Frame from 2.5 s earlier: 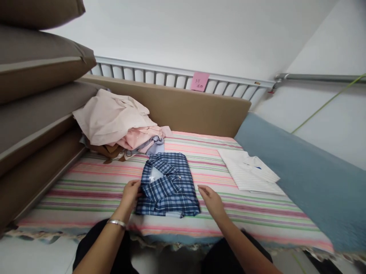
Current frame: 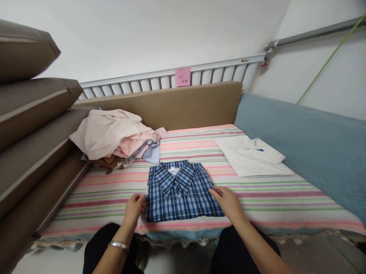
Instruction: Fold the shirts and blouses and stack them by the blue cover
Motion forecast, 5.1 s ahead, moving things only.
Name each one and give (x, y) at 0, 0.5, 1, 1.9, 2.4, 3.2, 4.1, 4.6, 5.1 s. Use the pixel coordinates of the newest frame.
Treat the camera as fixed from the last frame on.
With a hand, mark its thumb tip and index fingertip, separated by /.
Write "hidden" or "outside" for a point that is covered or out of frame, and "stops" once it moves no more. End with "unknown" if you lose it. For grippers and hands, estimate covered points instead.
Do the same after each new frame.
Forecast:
right hand: (210, 189)/(211, 188) (209, 185)/(209, 188) (210, 178)/(210, 184) (200, 178)/(202, 171) (203, 168)/(203, 171) (198, 186)/(201, 176) (195, 184)/(198, 175) (198, 182)/(199, 174) (199, 169)/(202, 172)

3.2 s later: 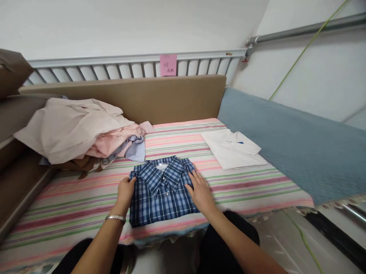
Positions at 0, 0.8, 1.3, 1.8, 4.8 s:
blue plaid shirt: (164, 191) (167, 190) (166, 190) (162, 188) (237, 144)
right hand: (187, 184)/(188, 173) (183, 182)/(185, 172) (185, 179)/(187, 170) (187, 166)/(190, 168) (265, 149)/(260, 147)

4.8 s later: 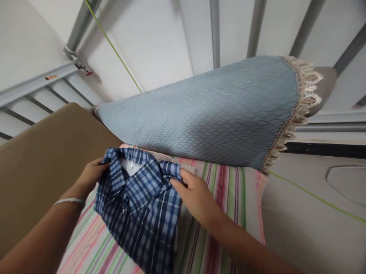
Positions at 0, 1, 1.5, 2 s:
blue plaid shirt: (140, 205) (157, 196) (156, 188) (144, 201)
right hand: (171, 182)/(167, 181) (183, 173)/(184, 174) (184, 181)/(187, 174) (153, 252)/(145, 226)

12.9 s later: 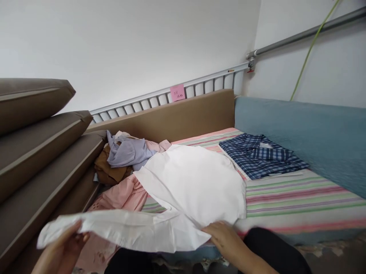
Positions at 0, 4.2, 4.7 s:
off-white shirt: (186, 190) (160, 204) (165, 206)
left hand: (86, 220)/(82, 218) outside/(131, 261) (128, 268)/(134, 260)
right hand: (211, 235)/(201, 234) (230, 209)/(231, 199) (234, 202)/(236, 186)

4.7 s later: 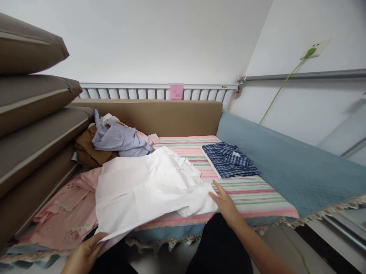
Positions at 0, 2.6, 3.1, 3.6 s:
off-white shirt: (150, 190) (139, 190) (140, 189) (148, 186)
left hand: (107, 241)/(112, 236) (102, 224)/(104, 228) (100, 227)/(100, 229) (105, 226)/(100, 230)
right hand: (208, 191)/(211, 180) (183, 156)/(183, 152) (195, 174)/(197, 178) (195, 177)/(201, 177)

